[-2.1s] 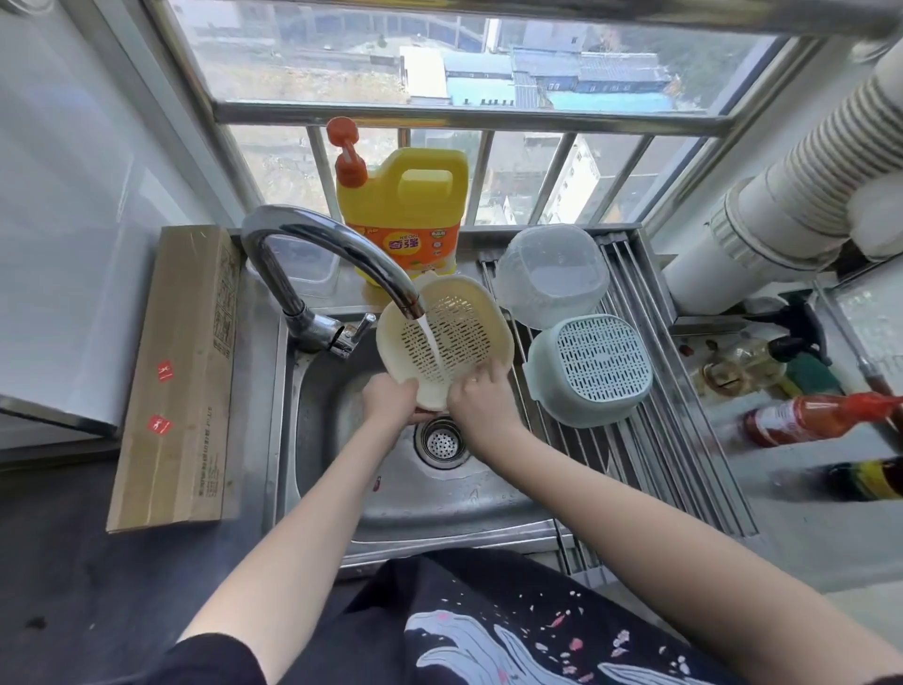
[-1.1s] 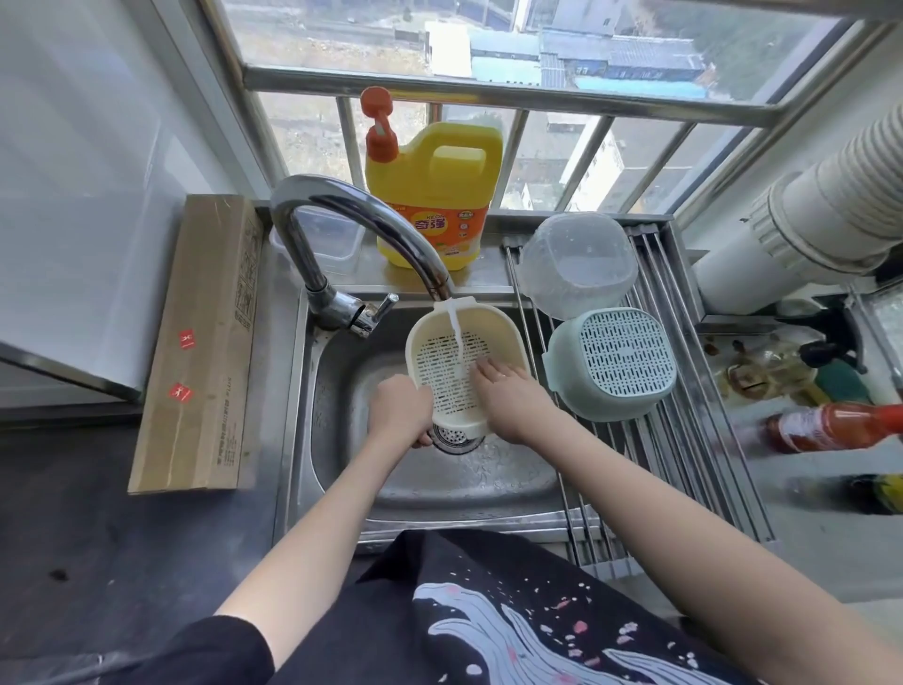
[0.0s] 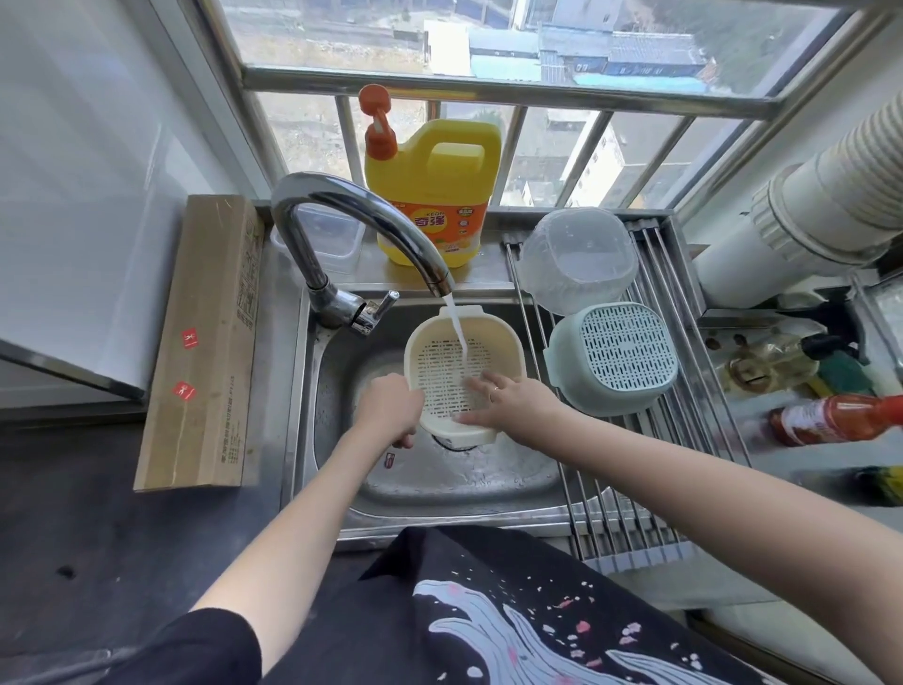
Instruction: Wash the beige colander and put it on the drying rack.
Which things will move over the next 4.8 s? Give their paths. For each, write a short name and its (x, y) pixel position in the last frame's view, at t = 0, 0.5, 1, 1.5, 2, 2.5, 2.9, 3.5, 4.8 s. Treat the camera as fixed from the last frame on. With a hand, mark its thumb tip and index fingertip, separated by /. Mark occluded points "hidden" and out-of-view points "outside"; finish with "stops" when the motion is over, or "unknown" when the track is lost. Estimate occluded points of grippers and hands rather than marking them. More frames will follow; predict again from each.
beige plastic colander: (463, 373) (459, 378) (464, 382) (459, 378) (447, 360) (456, 350) (458, 353) (455, 335) (466, 361)
left hand: (409, 394)/(416, 409) (404, 396)/(409, 411) (405, 396)/(407, 412) (402, 380)/(398, 398) (385, 361)/(380, 371) (402, 347)/(392, 356) (399, 341)/(389, 349) (399, 346)/(401, 370) (446, 352)/(463, 349)
right hand: (497, 415)/(449, 407) (491, 416)/(452, 414) (508, 405)/(489, 415) (503, 409)/(474, 403) (478, 369)/(455, 360) (462, 305)/(456, 356) (462, 431)/(432, 394) (510, 387)/(497, 403) (462, 408)/(489, 426)

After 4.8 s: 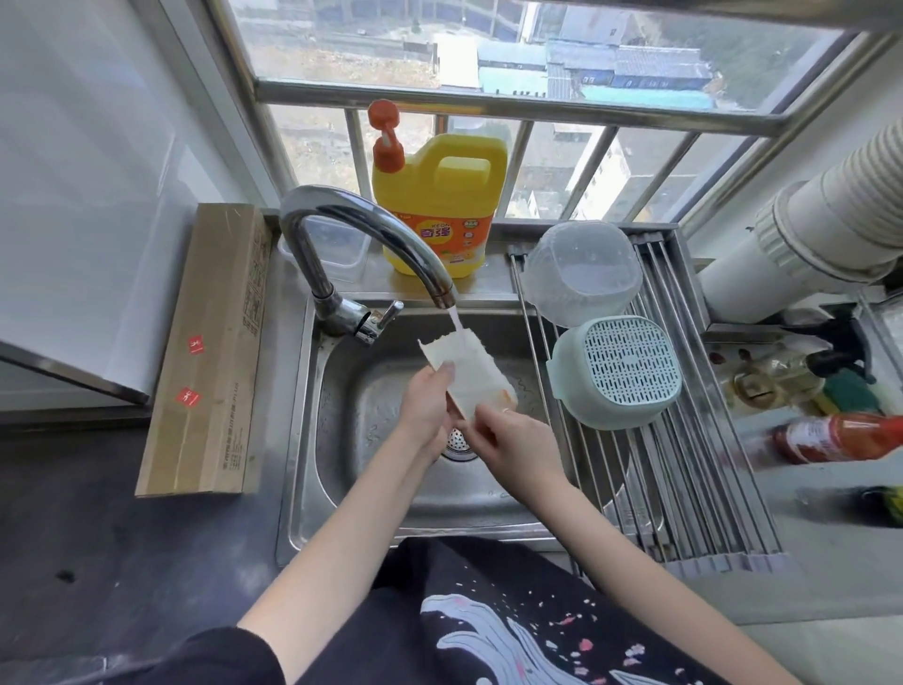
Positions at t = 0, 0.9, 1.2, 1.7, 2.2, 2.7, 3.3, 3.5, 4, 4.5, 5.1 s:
beige plastic colander: (468, 371) (453, 367) (453, 371) (440, 389) (456, 368) (455, 371) (463, 401) (441, 412) (455, 405) (451, 394) (455, 408)
left hand: (449, 362)/(466, 360) (434, 318)/(445, 339) (433, 317)/(448, 342) (429, 312)/(441, 327) (456, 338)/(477, 320) (446, 308)/(486, 321) (439, 337)/(460, 352) (399, 323)/(424, 331) (428, 342)/(446, 357) (426, 337)/(440, 343) (425, 317)/(452, 333)
right hand: (464, 419)/(490, 438) (455, 343)/(457, 303) (458, 324)/(456, 301) (440, 346)/(439, 306) (464, 296)/(446, 308) (483, 303)/(456, 326) (449, 326)/(448, 327) (417, 363)/(409, 342) (444, 327)/(443, 323) (476, 314)/(464, 312) (440, 342)/(444, 335)

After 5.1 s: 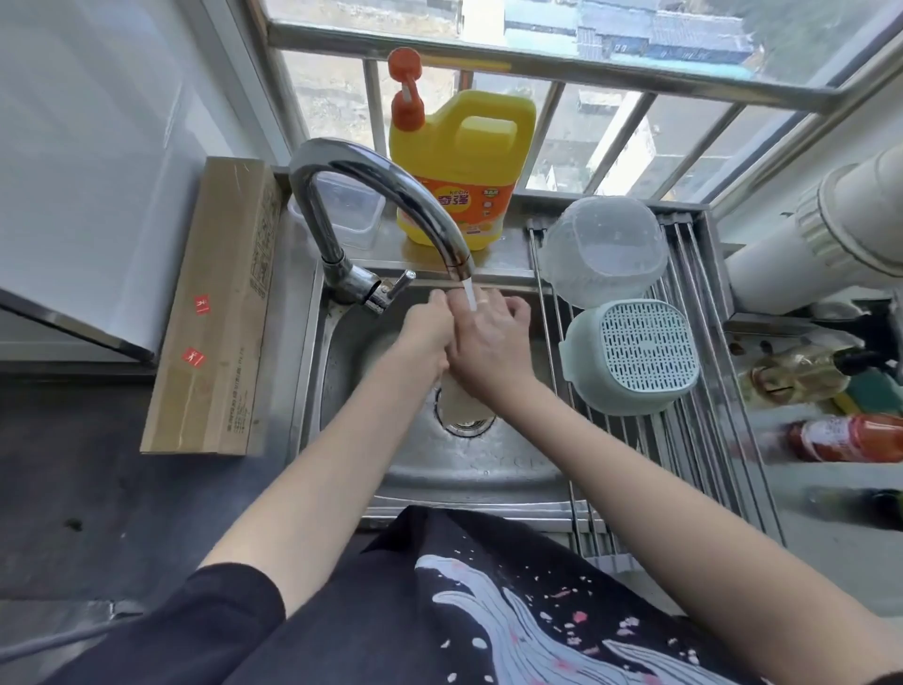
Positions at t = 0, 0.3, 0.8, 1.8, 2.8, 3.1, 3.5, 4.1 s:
beige plastic colander: (463, 384) (458, 366) (452, 362) (448, 341) (464, 375) (452, 367) (454, 330) (461, 347)
left hand: (437, 289)/(464, 307) (430, 259)/(448, 288) (432, 267)/(455, 288) (472, 267)/(492, 285) (438, 270)/(459, 294) (422, 274)/(445, 307) (473, 283)/(434, 328) (444, 263)/(480, 274)
right hand: (452, 316)/(456, 309) (477, 270)/(482, 284) (439, 287)/(452, 273) (448, 293)/(454, 274) (456, 302)/(463, 306) (457, 316)/(448, 301) (481, 256)/(471, 271) (494, 286)/(472, 309)

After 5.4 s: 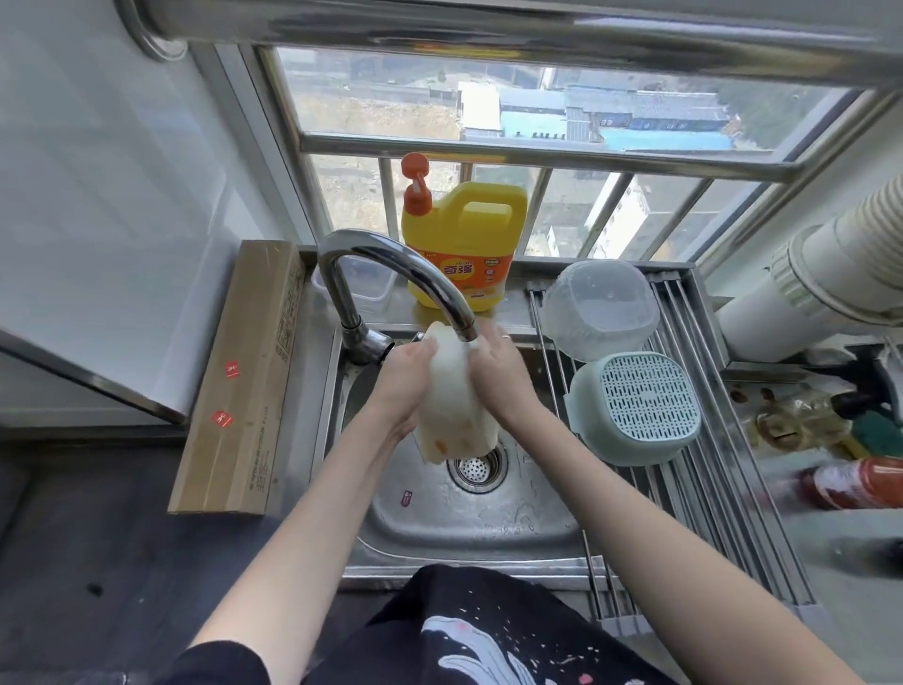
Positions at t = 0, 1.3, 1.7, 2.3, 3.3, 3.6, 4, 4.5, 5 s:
beige plastic colander: (454, 393) (466, 425) (466, 415) (454, 418) (461, 413) (475, 420) (471, 436) (477, 394) (472, 401)
left hand: (433, 345)/(447, 356) (460, 335)/(482, 339) (470, 341)/(493, 345) (442, 331)/(472, 337) (457, 341)/(470, 351) (459, 346)/(480, 369) (436, 354)/(454, 374) (492, 353)/(507, 351) (456, 336)/(467, 338)
right hand: (466, 331)/(457, 316) (459, 345)/(452, 346) (491, 337)/(493, 342) (449, 379)/(444, 338) (468, 387)/(463, 353) (469, 347)/(476, 355) (453, 364)/(450, 375) (484, 320)/(471, 341) (450, 339)/(444, 333)

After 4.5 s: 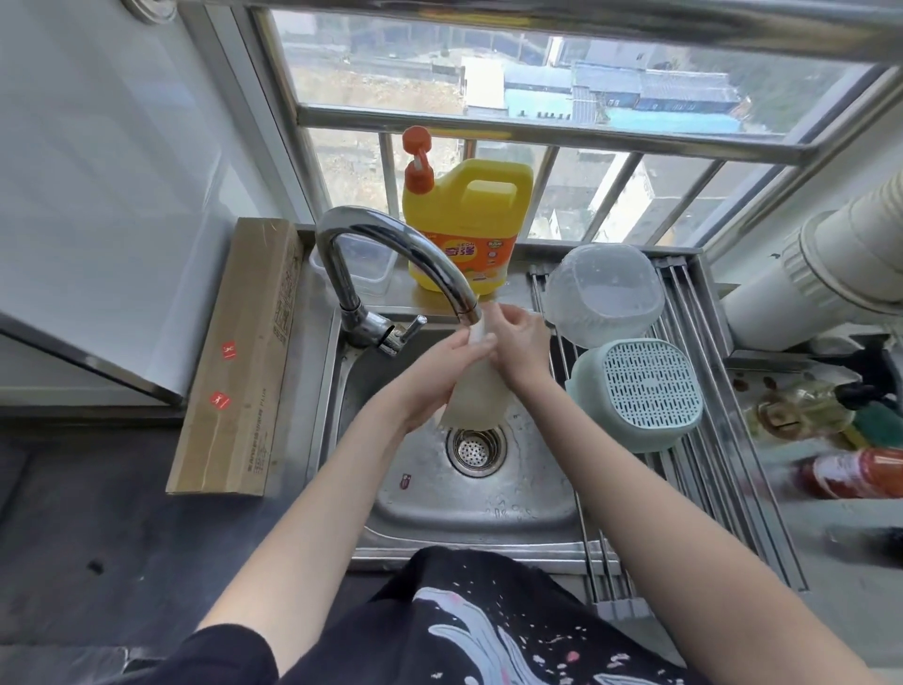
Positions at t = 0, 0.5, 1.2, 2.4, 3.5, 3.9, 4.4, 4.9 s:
beige plastic colander: (477, 379) (472, 386) (472, 387) (483, 382) (481, 383) (473, 377) (456, 358) (480, 371)
left hand: (494, 337)/(508, 336) (456, 319)/(468, 322) (496, 334)/(492, 344) (461, 351)/(491, 371) (426, 353)/(463, 360) (444, 391)/(451, 395) (400, 368)/(448, 367) (481, 377)/(418, 341)
right hand: (485, 304)/(472, 325) (450, 322)/(445, 316) (473, 309)/(472, 336) (514, 379)/(497, 391) (530, 366)/(494, 401) (532, 360)/(501, 369) (466, 341)/(466, 322) (508, 366)/(490, 358)

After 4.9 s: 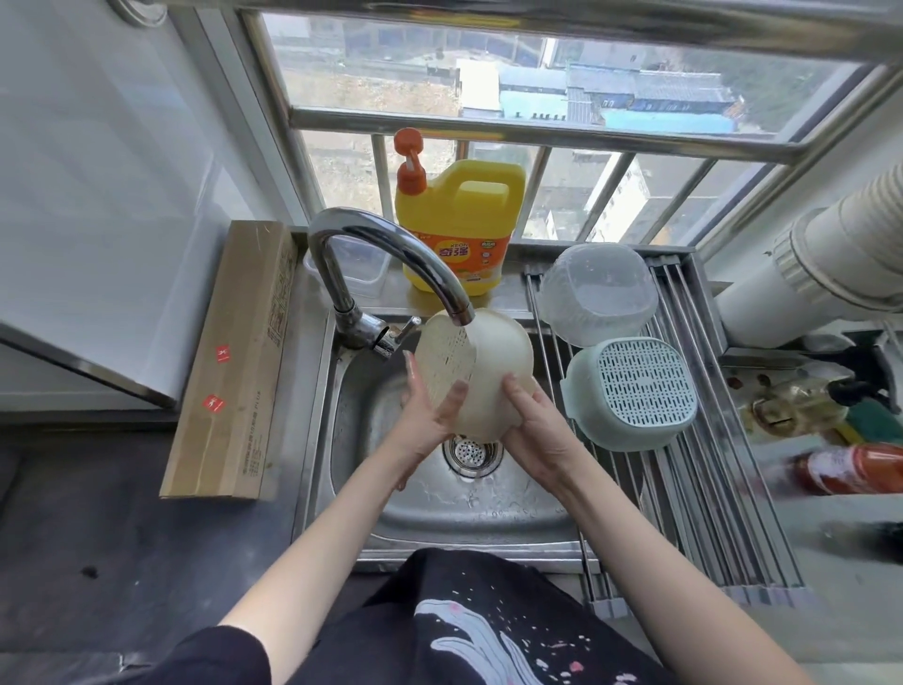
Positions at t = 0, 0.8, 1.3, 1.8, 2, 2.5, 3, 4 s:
beige plastic colander: (474, 371) (499, 395) (483, 432) (461, 426) (455, 432) (459, 439) (450, 445) (542, 477)
left hand: (474, 377)/(412, 342) (405, 311)/(448, 325) (381, 297)/(408, 286) (411, 388)/(443, 414) (404, 421)/(418, 423) (401, 451)/(408, 457) (395, 399)/(422, 420) (498, 472)/(494, 464)
right hand: (501, 366)/(485, 358) (550, 416)/(511, 409) (544, 427)/(501, 441) (518, 436)/(486, 432) (510, 469)/(492, 450) (521, 464)/(513, 469) (508, 415)/(493, 435) (579, 462)/(589, 453)

